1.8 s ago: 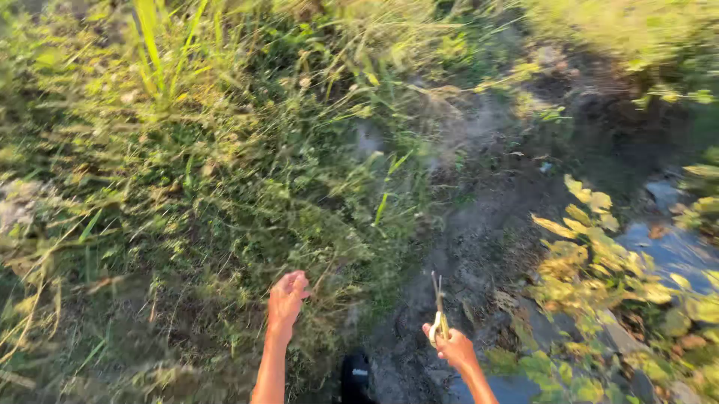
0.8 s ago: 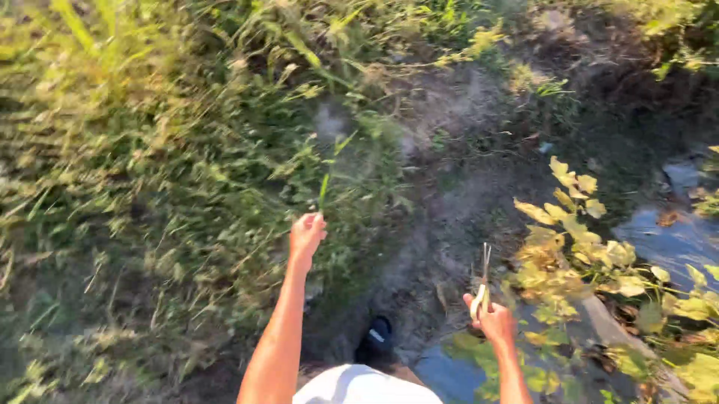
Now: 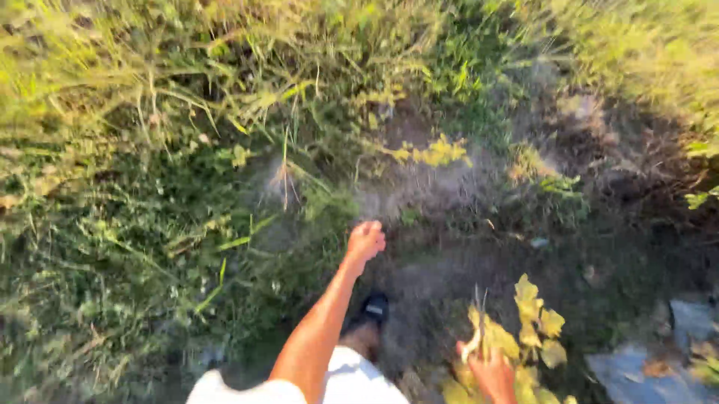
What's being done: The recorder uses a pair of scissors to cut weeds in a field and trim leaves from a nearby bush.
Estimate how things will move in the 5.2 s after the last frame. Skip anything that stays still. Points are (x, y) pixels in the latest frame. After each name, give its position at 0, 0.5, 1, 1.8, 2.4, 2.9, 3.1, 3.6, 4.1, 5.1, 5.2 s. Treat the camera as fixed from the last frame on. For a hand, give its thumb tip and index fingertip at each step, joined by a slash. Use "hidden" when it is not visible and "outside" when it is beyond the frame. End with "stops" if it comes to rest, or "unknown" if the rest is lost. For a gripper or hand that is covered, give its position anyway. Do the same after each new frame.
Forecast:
yellow-handled scissors: (481, 331) (541, 229) (457, 146) (399, 176) (445, 210) (368, 234) (363, 239) (379, 215) (389, 219) (386, 245) (375, 247)
yellow-green weed sprig: (436, 154) (436, 154) (389, 185) (362, 268) hidden hidden hidden hidden hidden hidden hidden
left hand: (376, 211)/(379, 221) (409, 151)/(411, 164) (353, 177)/(362, 182) (350, 266)/(349, 268) (397, 184)/(401, 187) (400, 296)/(401, 296) (394, 283)/(392, 284) (385, 266)/(382, 269) (396, 280)/(395, 280) (401, 303)/(399, 303) (391, 312)/(390, 312)
right hand: (463, 334)/(481, 342) (533, 249)/(552, 256) (465, 145)/(471, 160) (402, 179)/(409, 192) (441, 210)/(456, 218) (361, 235)/(383, 234) (362, 244)/(372, 239) (381, 217)/(392, 220) (398, 221)/(400, 222) (387, 246)/(402, 248) (375, 249)/(391, 249)

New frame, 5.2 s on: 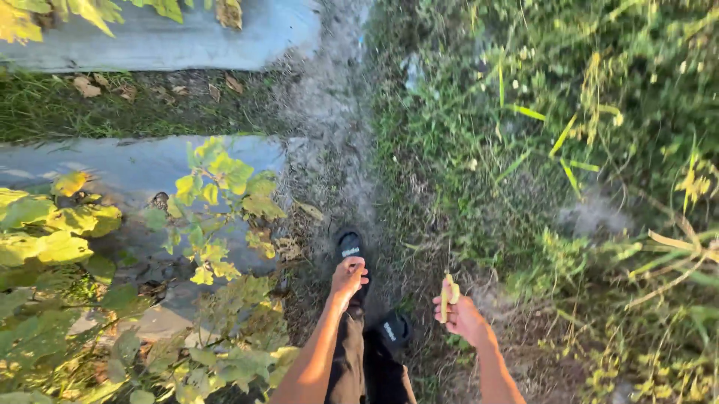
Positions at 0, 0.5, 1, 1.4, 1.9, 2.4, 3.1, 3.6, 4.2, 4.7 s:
yellow-handled scissors: (448, 283) (452, 141) (455, 129) (416, 172) (427, 129) (436, 148) (430, 148) (405, 179) (429, 102) (399, 156)
left hand: (361, 263)/(361, 261) (339, 185)/(338, 192) (338, 156)/(339, 157) (331, 174)/(332, 177) (324, 187)/(325, 189) (331, 182)/(333, 184) (323, 185)/(325, 189) (334, 180)/(337, 183) (327, 179)/(329, 182) (333, 166)/(336, 169)
right hand: (448, 282)/(435, 302) (451, 146)/(446, 150) (452, 125)/(446, 146) (406, 168)/(406, 185) (420, 125)/(425, 138) (429, 144)/(430, 167) (426, 145)/(423, 162) (400, 185)/(395, 196) (428, 103)/(420, 124) (401, 152)/(388, 174)

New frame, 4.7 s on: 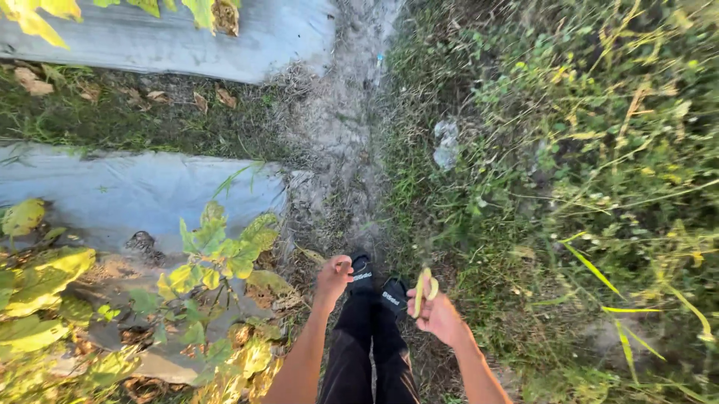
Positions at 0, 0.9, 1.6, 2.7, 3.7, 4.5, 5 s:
yellow-handled scissors: (426, 278) (529, 103) (483, 87) (472, 117) (424, 92) (459, 70) (426, 87)
left hand: (348, 261)/(350, 260) (309, 226)/(310, 225) (368, 105)/(369, 108) (382, 45)/(379, 54) (390, 50)/(387, 56) (361, 57)/(361, 62) (369, 46)/(368, 53)
right hand: (429, 277)/(412, 294) (523, 103)/(505, 115) (476, 84)/(474, 104) (462, 116)/(456, 135) (409, 92)/(408, 116) (450, 68)/(442, 84) (427, 83)/(403, 98)

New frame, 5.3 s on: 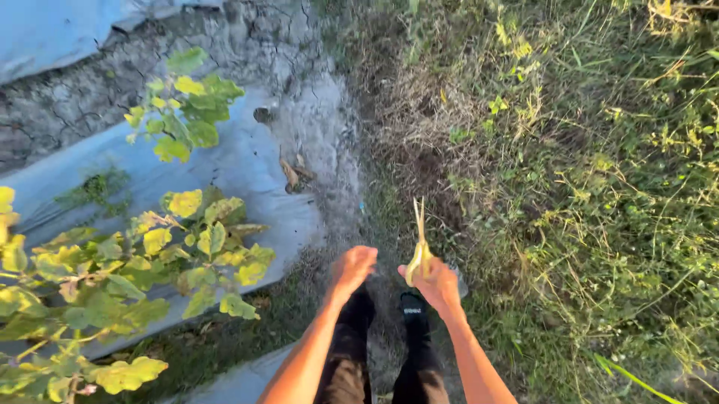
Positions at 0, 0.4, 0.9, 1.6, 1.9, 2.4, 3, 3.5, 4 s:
yellow-handled scissors: (421, 247) (368, 168) (337, 129) outside (405, 17) (372, 11) (370, 9) outside (387, 33)
left hand: (375, 253)/(376, 253) (352, 198)/(361, 185) (306, 171)/(328, 155) (370, 23)/(375, 20) (402, 56)/(396, 53) (359, 35)/(363, 27) (306, 41)/(308, 46) (309, 30)/(313, 37) (307, 18)/(308, 29)
right hand: (405, 266)/(413, 270) (356, 215)/(367, 193) (347, 182)/(354, 164) (386, 26)/(391, 19) (401, 41)/(397, 44) (366, 6)/(365, 37) (366, 13)/(364, 23) outside (380, 30)/(373, 50)

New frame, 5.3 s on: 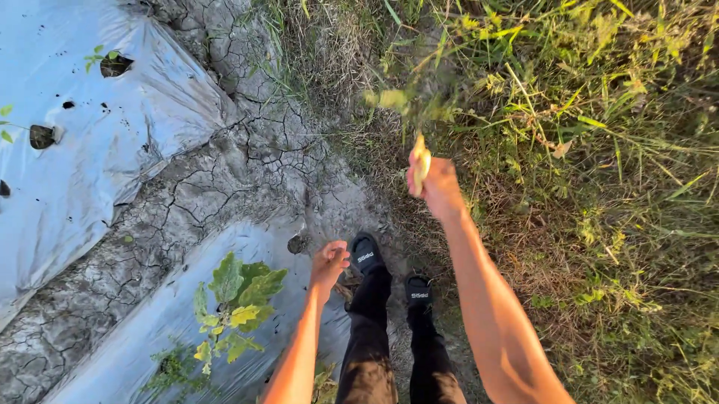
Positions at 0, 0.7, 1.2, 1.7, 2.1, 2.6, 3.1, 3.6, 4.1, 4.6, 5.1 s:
yellow-handled scissors: (420, 150) (391, 252) (360, 166) (413, 151) (362, 140) (369, 119) (346, 72) (323, 93) (301, 13) outside outside
left hand: (344, 248)/(345, 244) (328, 225)/(323, 217) (336, 234)/(339, 232) (316, 238)/(320, 236) (301, 251)/(306, 250) (294, 251)/(298, 249) (276, 208)/(284, 212) (265, 79)/(263, 79) (233, 61)/(237, 67) outside outside/(209, 5)
right hand: (416, 153)/(409, 163) (379, 255)/(391, 269) (354, 182)/(372, 195) (412, 149)/(405, 174) (352, 140)/(365, 161) (354, 118)/(368, 137) (352, 61)/(342, 94) (313, 101)/(314, 112) outside/(296, 41) outside outside/(312, 10)

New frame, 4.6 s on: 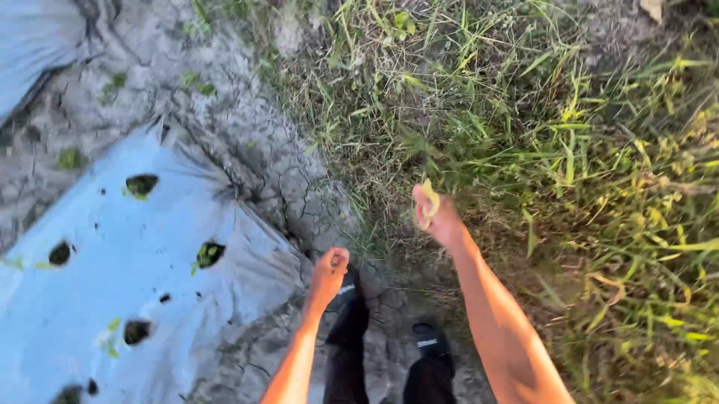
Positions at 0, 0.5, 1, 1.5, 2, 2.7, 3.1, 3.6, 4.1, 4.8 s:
yellow-handled scissors: (427, 195) (460, 242) (446, 269) (458, 184) (454, 216) (465, 196) (469, 173) (480, 164) (476, 165) (460, 155)
left hand: (345, 255)/(343, 254) (349, 250)/(348, 250) (353, 261)/(353, 259) (361, 253)/(362, 250) (441, 232)/(437, 225) (433, 201)/(435, 204) (457, 187)/(455, 185) (451, 162)/(449, 166) (452, 174)/(452, 176) (441, 167)/(441, 167)
right hand: (419, 195)/(420, 203) (448, 234)/(452, 258) (436, 268)/(442, 287) (450, 185)/(456, 206) (441, 235)/(448, 240) (473, 216)/(464, 232) (471, 188)/(461, 203) (502, 182)/(499, 188) (491, 183)/(488, 193) (479, 165)/(475, 180)

